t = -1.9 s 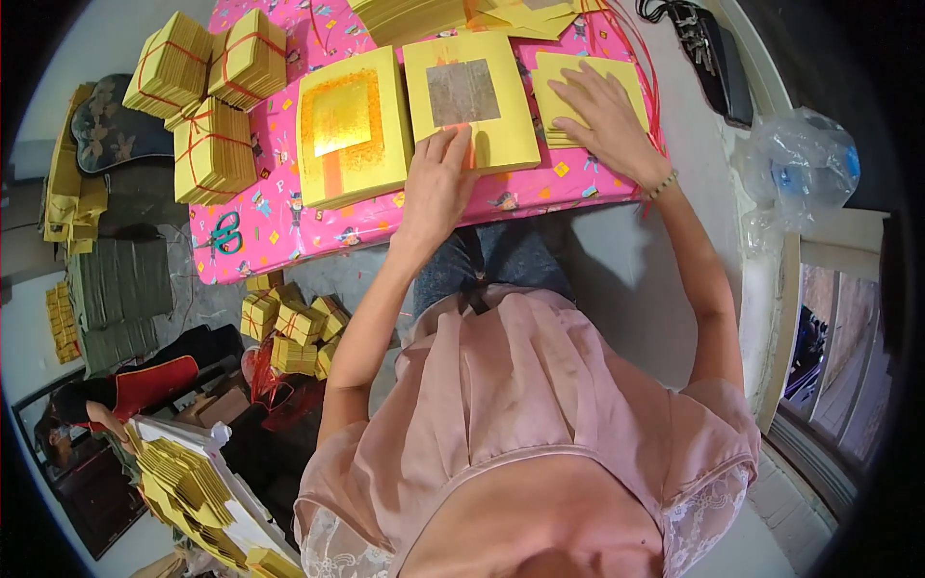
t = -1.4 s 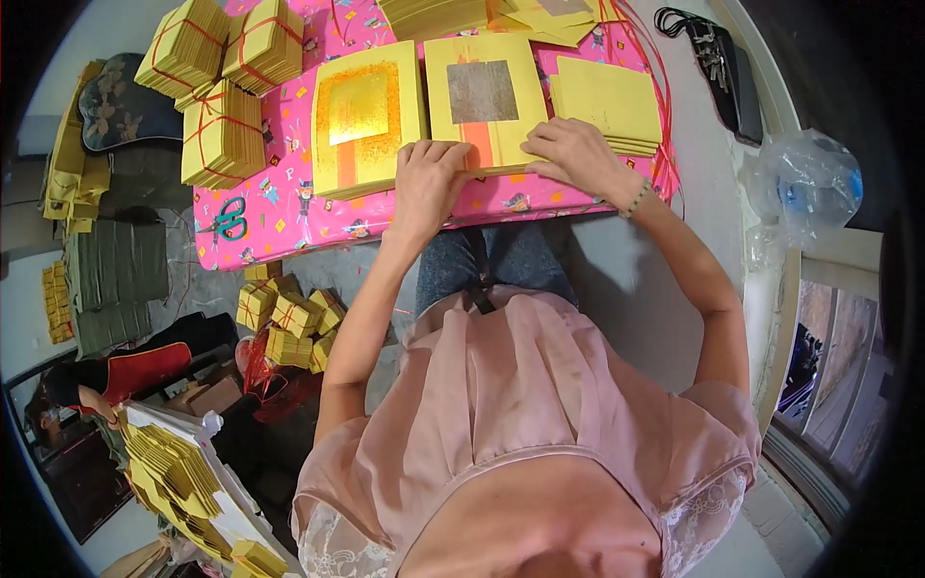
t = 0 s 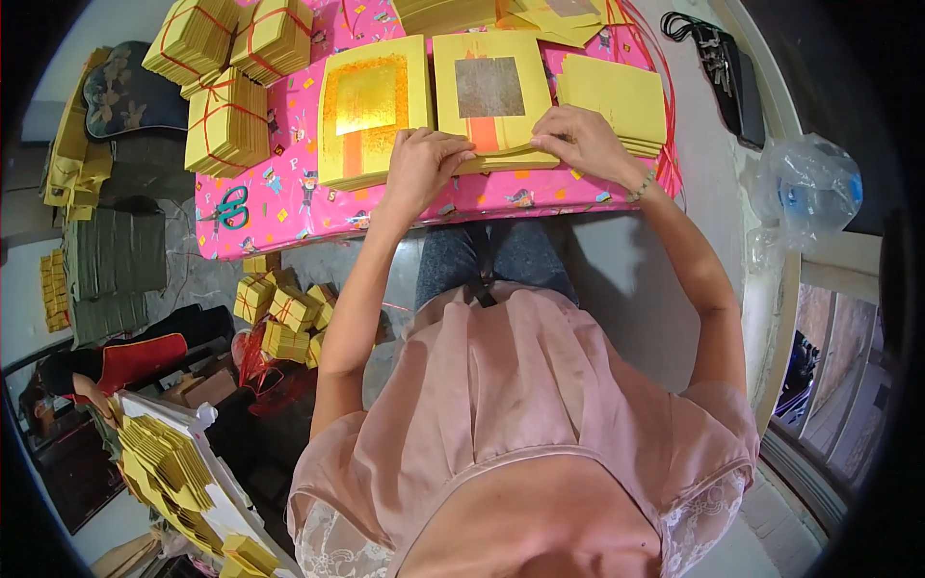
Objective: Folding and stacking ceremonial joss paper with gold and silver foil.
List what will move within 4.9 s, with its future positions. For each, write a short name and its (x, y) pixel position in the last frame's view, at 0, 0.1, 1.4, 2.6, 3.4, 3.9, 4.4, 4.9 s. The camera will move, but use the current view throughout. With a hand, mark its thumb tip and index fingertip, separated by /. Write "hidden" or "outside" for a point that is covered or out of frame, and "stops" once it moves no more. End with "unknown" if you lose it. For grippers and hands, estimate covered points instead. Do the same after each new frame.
yellow joss paper sheaf with silver foil: (490, 92) (489, 93) (494, 54) (494, 66) (491, 56) (489, 58) (490, 57) (488, 44)
left hand: (467, 157)/(465, 147) (467, 156)/(465, 146) (521, 114)/(517, 62) unknown
right hand: (536, 143)/(543, 140) (535, 143)/(543, 140) (517, 27)/(521, 31) (497, 39)/(496, 40) (523, 91)/(539, 86) (520, 96)/(532, 86) (514, 90)/(512, 65) (514, 65)/(527, 57)

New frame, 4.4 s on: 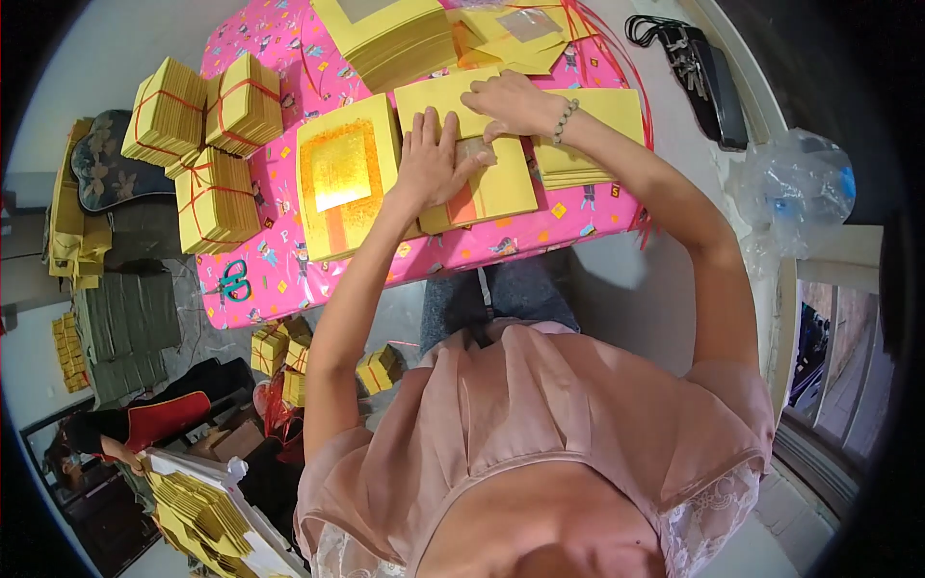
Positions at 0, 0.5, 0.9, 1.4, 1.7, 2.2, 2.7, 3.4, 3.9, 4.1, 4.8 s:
yellow joss paper sheaf with silver foil: (455, 105) (450, 95) (518, 67) (583, 125) (579, 130) (580, 133) (579, 137) (585, 127) stops
left hand: (486, 159)/(447, 112) (423, 118)/(427, 94) (484, 105)/(502, 68) (564, 166)/(583, 136) (560, 165)/(577, 133) (561, 170)/(572, 137) (571, 184)/(575, 140) (465, 204)/(465, 175) (457, 223)/(453, 197) stops
right hand: (486, 132)/(480, 107) (481, 109)/(492, 98) (579, 68)/(572, 78) (621, 132)/(616, 128) (617, 138)/(614, 134) (617, 140)/(623, 131) (583, 150)/(585, 114) (571, 138)/(571, 107) (521, 211)/(518, 191) (523, 206)/(532, 195) (519, 193)/(526, 184)

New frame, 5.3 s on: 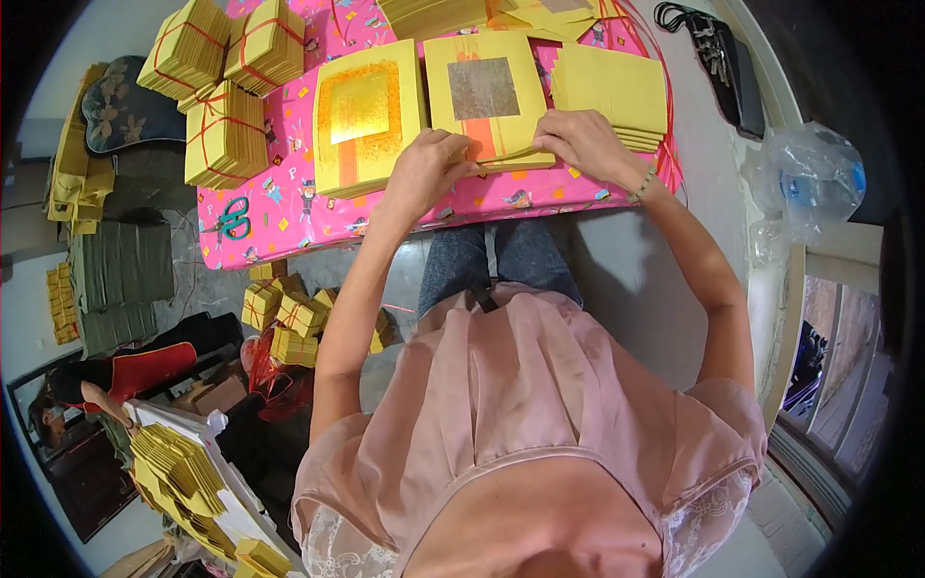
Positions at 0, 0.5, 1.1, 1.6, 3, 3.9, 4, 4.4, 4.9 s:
yellow joss paper sheaf with silver foil: (484, 94) (483, 86) (483, 62) (484, 65) (480, 61) (479, 62) (478, 61) (481, 57) (510, 17)
left hand: (473, 167)/(469, 148) (460, 150)/(464, 140) (507, 115)/(499, 63) (511, 110)/(495, 57) (513, 115)/(497, 63) (506, 107)/(489, 61) (500, 105)/(486, 62) (487, 90)/(486, 56) (486, 50)/(514, 7)
right hand: (537, 144)/(546, 140) (524, 149)/(520, 123) (506, 39)/(507, 28) (503, 44)/(502, 37) (518, 93)/(527, 84) (506, 95)/(502, 68) (505, 93)/(496, 67) (513, 87)/(517, 77) (563, 21)/(589, 17)

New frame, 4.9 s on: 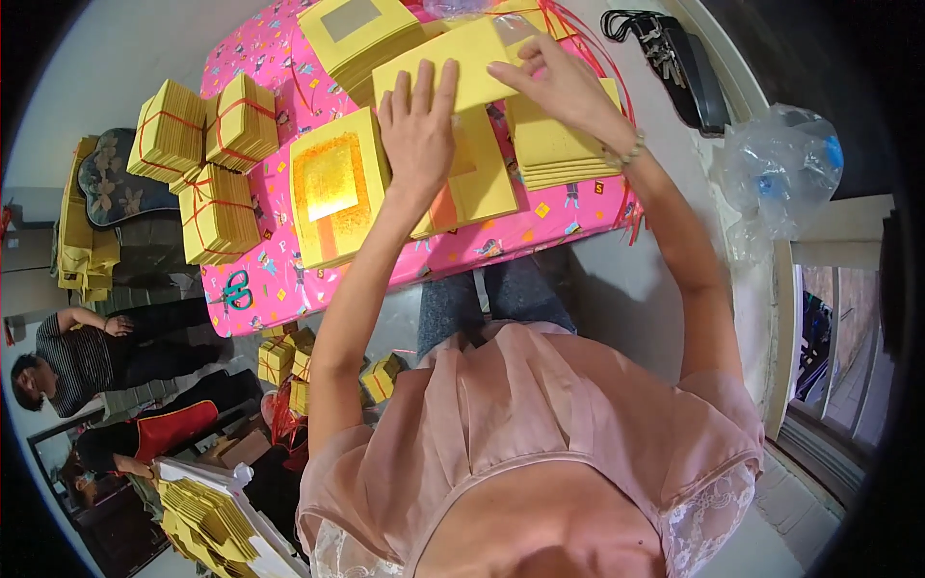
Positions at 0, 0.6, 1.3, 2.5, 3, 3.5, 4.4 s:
yellow joss paper sheaf with silver foil: (448, 72) (561, 126) (562, 131) (554, 115) stops
yellow joss paper sheaf with silver foil: (461, 155) (461, 155) (461, 155) (461, 155) (461, 155) (461, 155) (432, 154)
left hand: (434, 108)/(449, 62) (548, 157)/(566, 125) (547, 177)/(561, 142) (481, 157)/(491, 133) (441, 220)/(434, 188) (433, 234)/(431, 200) (432, 231)/(428, 204)
right hand: (498, 66)/(526, 52) (597, 132)/(603, 118) (595, 143)/(606, 123) (593, 123)/(590, 90) (503, 219)/(494, 199) (502, 210)/(505, 200) (498, 196)/(507, 195)

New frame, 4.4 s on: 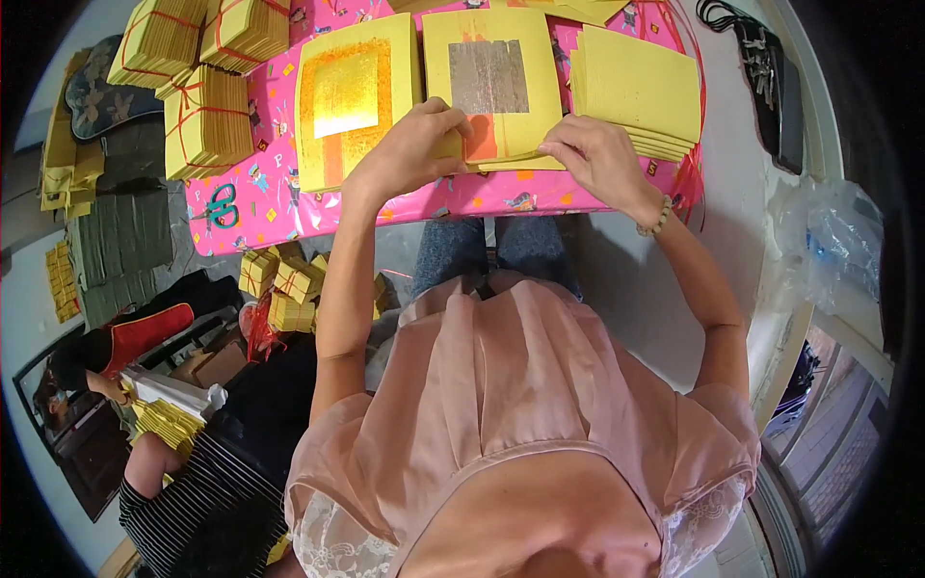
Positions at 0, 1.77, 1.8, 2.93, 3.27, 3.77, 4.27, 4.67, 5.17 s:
yellow joss paper sheaf with silver foil: (490, 84) (493, 39) (493, 39) (490, 39) (488, 37) (487, 38) (491, 23) (600, 3) (646, 93)
left hand: (461, 168)/(463, 135) (521, 109)/(513, 44) (521, 108)/(513, 44) (522, 110)/(513, 50) (516, 109)/(490, 44) (517, 97)/(484, 38) (462, 47)/(471, 18) (540, 32)/outside (602, 117)/(632, 84)
right hand: (547, 148)/(556, 148) (519, 19)/(521, 13) (519, 18)/(522, 13) (524, 84)/(520, 71) (519, 83)/(533, 73) (504, 79)/(502, 50) (500, 40)/(507, 22) (627, 19)/(624, 18) (663, 103)/(678, 91)

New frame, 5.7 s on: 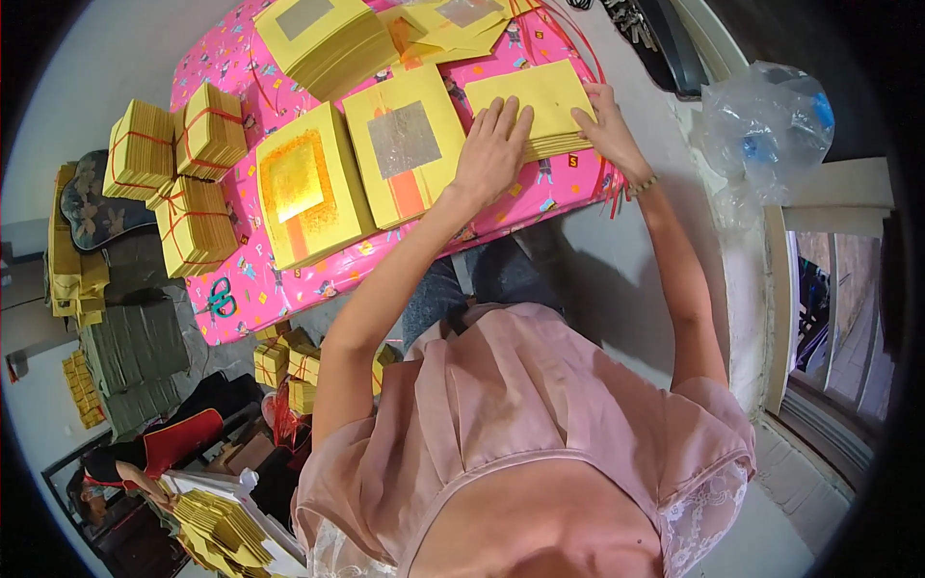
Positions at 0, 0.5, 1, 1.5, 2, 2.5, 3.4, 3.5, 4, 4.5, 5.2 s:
yellow joss paper sheaf with silver foil: (530, 104) (521, 108) (519, 89) stops
yellow joss paper sheaf with silver foil: (406, 144) (406, 144) (406, 144) (406, 144) (406, 144) (406, 144) (397, 151) (397, 149) (395, 145) (383, 122) (398, 105)
left hand: (518, 146)/(527, 106) (527, 155)/(526, 111) (446, 144)/(450, 104) (404, 195)/(401, 166) (406, 213)/(400, 183) (405, 213)/(399, 186) (410, 211)/(400, 186) (409, 211)/(399, 183) (407, 205)/(400, 190) (388, 179)/(386, 144) (435, 151)/(411, 102)
right hand: (571, 108)/(581, 88) (537, 120)/(534, 81) (539, 101)/(537, 71) (502, 116)/(499, 100) (473, 197)/(464, 178) (468, 181)/(474, 174) (465, 171)/(473, 164) (464, 170)/(472, 163) (464, 177)/(469, 168) (436, 142)/(431, 126) (415, 84)/(414, 73)

